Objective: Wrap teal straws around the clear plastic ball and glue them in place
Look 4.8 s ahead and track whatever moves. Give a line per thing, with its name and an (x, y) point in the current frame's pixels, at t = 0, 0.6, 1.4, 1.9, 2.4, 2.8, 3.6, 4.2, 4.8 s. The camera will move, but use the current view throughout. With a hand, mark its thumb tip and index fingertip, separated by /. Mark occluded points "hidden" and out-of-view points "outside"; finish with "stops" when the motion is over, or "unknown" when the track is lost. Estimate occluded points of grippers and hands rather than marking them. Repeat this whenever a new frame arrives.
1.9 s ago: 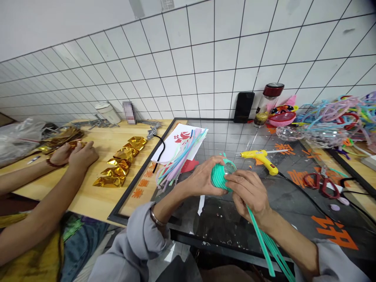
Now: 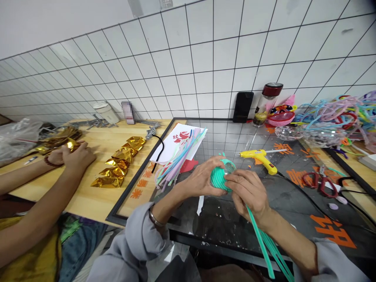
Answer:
right hand: (236, 186)/(224, 187) (245, 183)/(230, 174) (233, 172)/(224, 164) (235, 171)/(226, 161) (232, 173)/(225, 166) (232, 173)/(225, 165) (235, 172)/(226, 166) (242, 164)/(235, 159) (236, 167)/(230, 163)

